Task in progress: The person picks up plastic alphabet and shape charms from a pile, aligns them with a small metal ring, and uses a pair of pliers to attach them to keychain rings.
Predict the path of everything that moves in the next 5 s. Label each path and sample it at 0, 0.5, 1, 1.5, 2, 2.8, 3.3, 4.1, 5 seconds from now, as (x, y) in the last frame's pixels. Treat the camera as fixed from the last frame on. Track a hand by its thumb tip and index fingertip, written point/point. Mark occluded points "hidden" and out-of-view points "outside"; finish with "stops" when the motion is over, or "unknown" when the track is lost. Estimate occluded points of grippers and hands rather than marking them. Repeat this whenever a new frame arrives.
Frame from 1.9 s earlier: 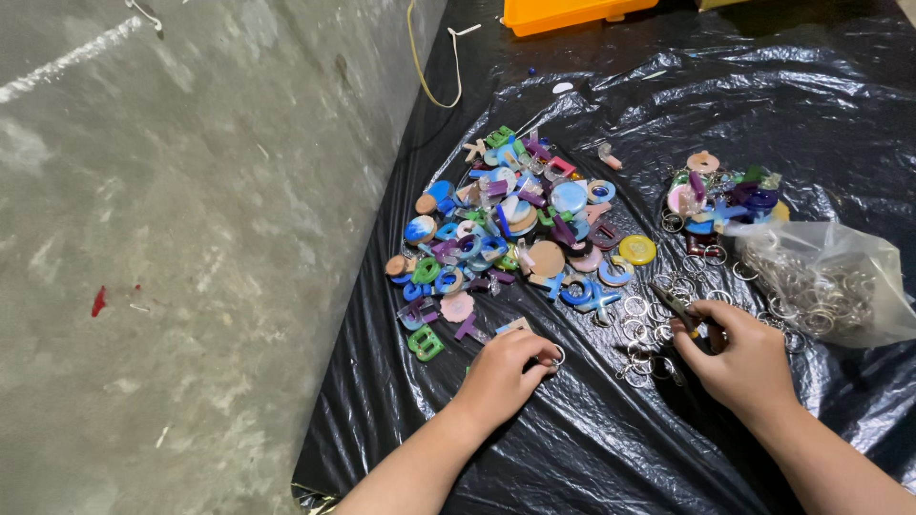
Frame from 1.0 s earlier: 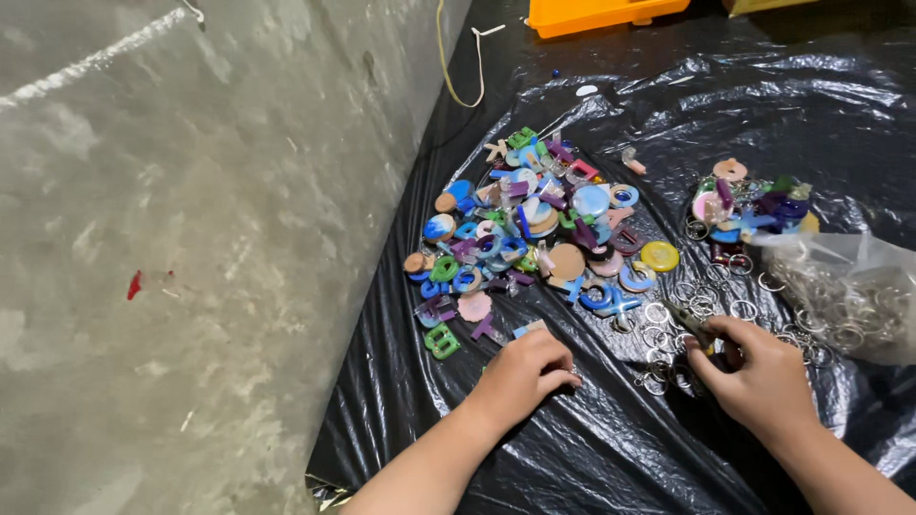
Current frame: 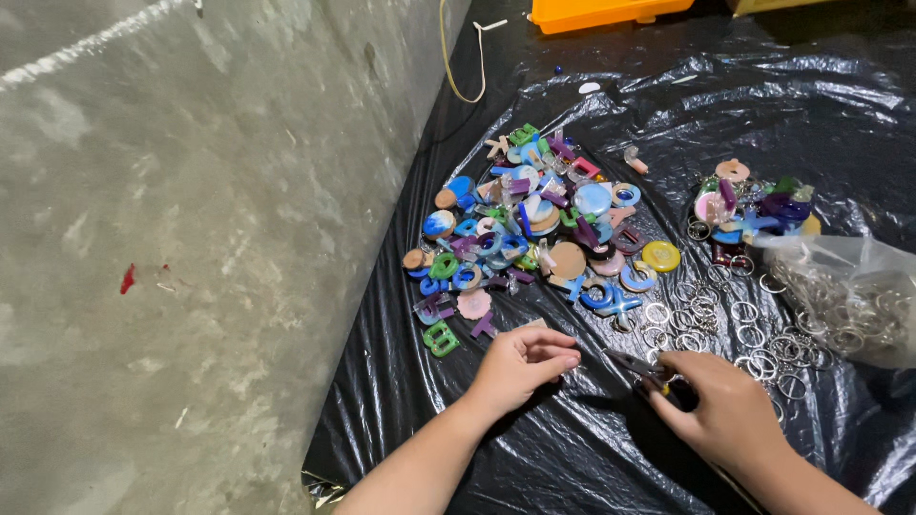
needle-nose pliers: (647, 372) (635, 379) (637, 382) (660, 366) (667, 356) (670, 354) (670, 354) (670, 353) (637, 376)
green letter T charm: hidden hidden hidden (500, 386) (500, 386) (502, 333) (498, 299) stops
purple and clear letter charm: (428, 303) (428, 303) (428, 303) (428, 303) hidden hidden hidden (437, 312) (555, 342)
left hand: (575, 363)/(576, 346) (579, 360)/(580, 351) (582, 362)/(586, 356) (506, 312)/(525, 305) (462, 277)/(474, 272) (496, 339)/(507, 301) (422, 272)/(429, 267) (452, 317)/(446, 310) (561, 352)/(566, 343)
right hand: (655, 392)/(660, 360) (642, 400)/(643, 378) (643, 400)/(644, 392) (657, 386)/(664, 363) (666, 378)/(674, 357) (666, 375)/(674, 358) (666, 373)/(674, 358) (667, 375)/(672, 356) (643, 395)/(643, 383)

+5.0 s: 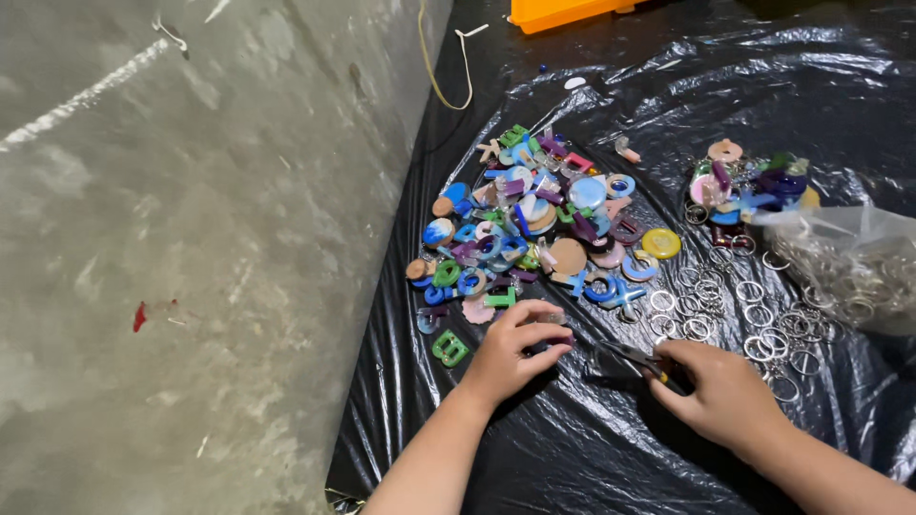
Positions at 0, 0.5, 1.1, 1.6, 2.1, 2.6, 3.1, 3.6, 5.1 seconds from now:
needle-nose pliers: (647, 363) (635, 367) (643, 364) (659, 347) (681, 333) (654, 347) (630, 365) (651, 350) (634, 368)
purple and clear letter charm: (561, 338) (563, 333) (582, 350) (633, 354) (617, 382) (598, 379) (564, 342) (567, 365) (590, 375)
left hand: (567, 347)/(571, 337) (572, 352)/(576, 337) (582, 376)/(580, 346) (566, 339)/(570, 332) (609, 416)/(612, 388) (601, 388)/(596, 379) (575, 351)/(569, 342) (588, 372)/(579, 359) (585, 351)/(579, 349)
right hand: (655, 383)/(654, 370) (645, 388)/(644, 367) (649, 383)/(645, 370) (661, 367)/(655, 357) (680, 352)/(683, 337) (661, 366)/(670, 351) (648, 383)/(638, 354) (655, 375)/(649, 342) (638, 387)/(641, 371)

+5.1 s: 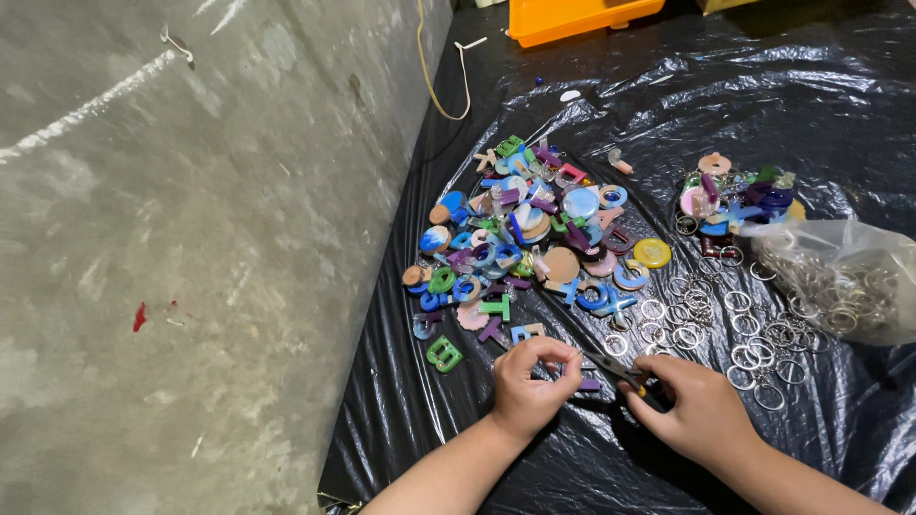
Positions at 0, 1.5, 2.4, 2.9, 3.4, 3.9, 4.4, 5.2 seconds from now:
needle-nose pliers: (625, 375) (681, 333) (663, 352) (627, 386) (672, 337) (633, 370) (628, 370) (625, 374)
purple and clear letter charm: (581, 381) (629, 363) (565, 391) stops
left hand: (577, 357)/(571, 356) (622, 416)/(624, 361) (586, 357)/(588, 355) (551, 331)/(551, 330) (551, 332)/(555, 323) (570, 352)/(542, 319) (572, 353)/(561, 324) (568, 352)/(571, 326)
right hand: (629, 394)/(632, 378) (683, 353)/(684, 331) (662, 372)/(659, 355) (623, 406)/(624, 405) (671, 359)/(668, 339) (642, 387)/(642, 357) (641, 390)/(641, 358) (633, 396)/(632, 372)

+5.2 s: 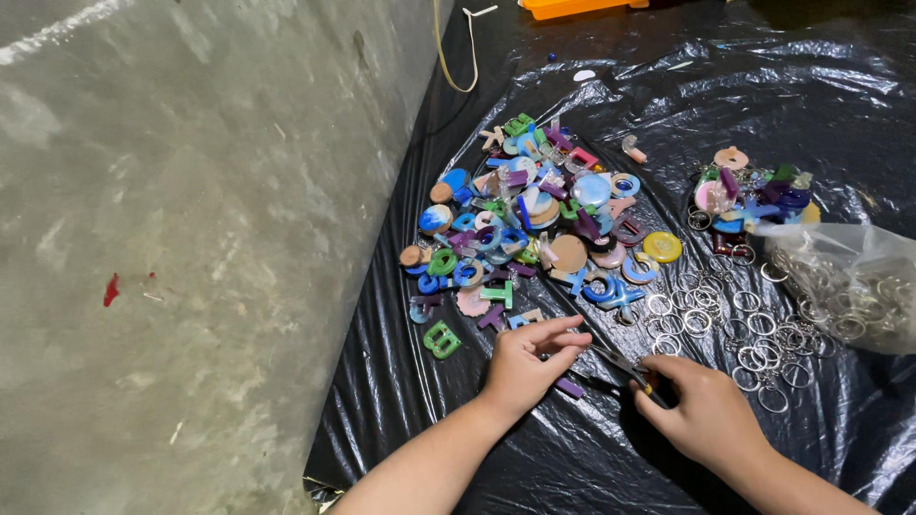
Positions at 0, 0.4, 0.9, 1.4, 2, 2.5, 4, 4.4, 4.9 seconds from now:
needle-nose pliers: (631, 370) (636, 371) (655, 361) (652, 366) (642, 371) (640, 374) (635, 375) stops
purple and clear letter charm: (567, 386) (567, 386) (567, 383) (562, 346) (568, 346) (568, 347) (586, 369) (578, 366) (571, 372)
left hand: (579, 347)/(584, 319) (586, 350)/(590, 329) (577, 407)/(584, 365) (574, 363)/(575, 323) (579, 363)/(577, 326) (581, 362)/(579, 326) (594, 366)/(592, 357) (594, 360)/(594, 357) (584, 359)/(582, 359)
right hand: (638, 393)/(638, 368) (640, 390)/(639, 371) (658, 384)/(660, 358) (658, 387)/(657, 360) (651, 391)/(650, 370) (649, 395)/(649, 371) (640, 398)/(639, 383) (637, 397)/(638, 380) (633, 401)/(631, 373)

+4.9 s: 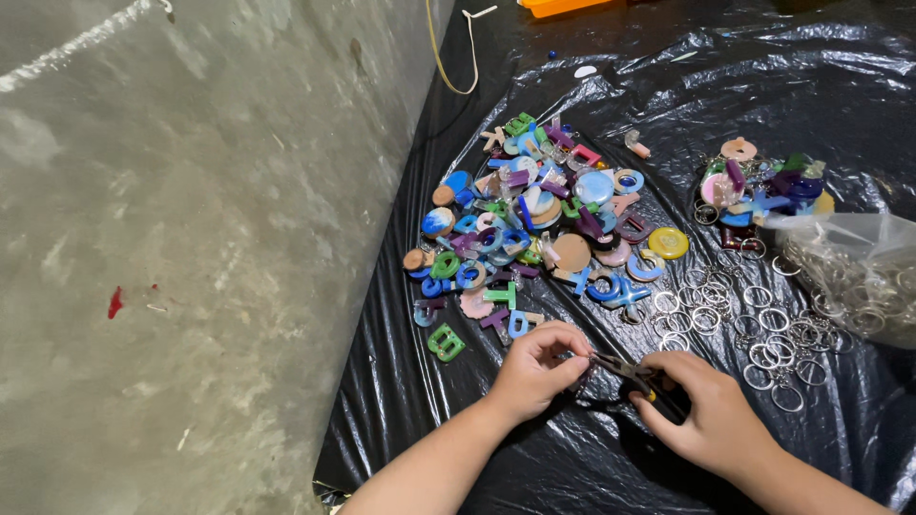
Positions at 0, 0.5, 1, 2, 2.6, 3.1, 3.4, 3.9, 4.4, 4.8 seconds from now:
left hand: (587, 359)/(584, 358) (591, 371)/(589, 368) (591, 370)/(589, 369) (586, 380)/(586, 379) (578, 364)/(577, 365) (579, 360)/(581, 362) (584, 374)/(587, 371) (583, 367)/(583, 365) stops

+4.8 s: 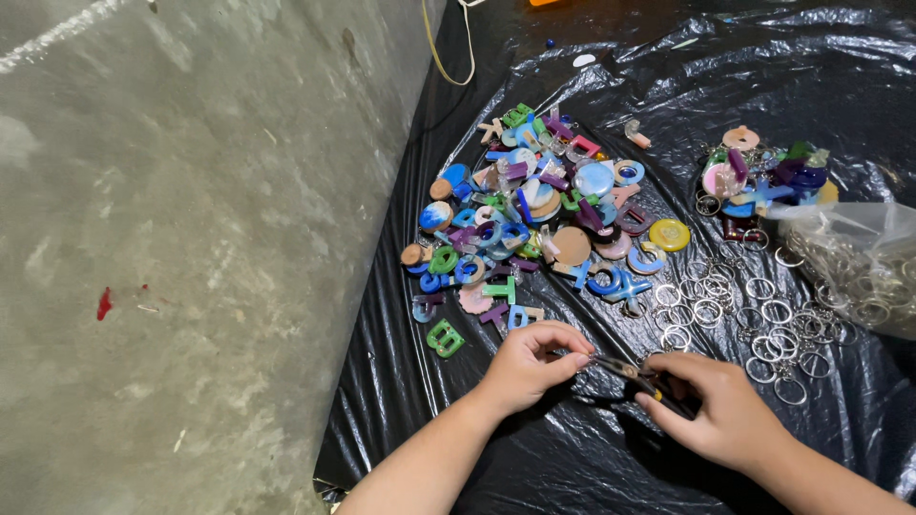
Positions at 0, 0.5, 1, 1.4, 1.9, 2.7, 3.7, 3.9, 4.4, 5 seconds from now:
purple and clear letter charm: hidden hidden (581, 363) (577, 350) (572, 354) (576, 358) (570, 363) (570, 364) (580, 340) (584, 340)
left hand: (586, 356)/(586, 356) (587, 358)/(590, 353) (593, 361)/(596, 349) (593, 365)/(591, 341) (597, 358)/(602, 350) (607, 367)/(609, 354) (595, 366)/(579, 338) (591, 367)/(569, 350) (596, 355)/(591, 339) (592, 354)/(591, 339)
right hand: (642, 400)/(640, 380) (642, 401)/(641, 383) (646, 398)/(647, 375) stops

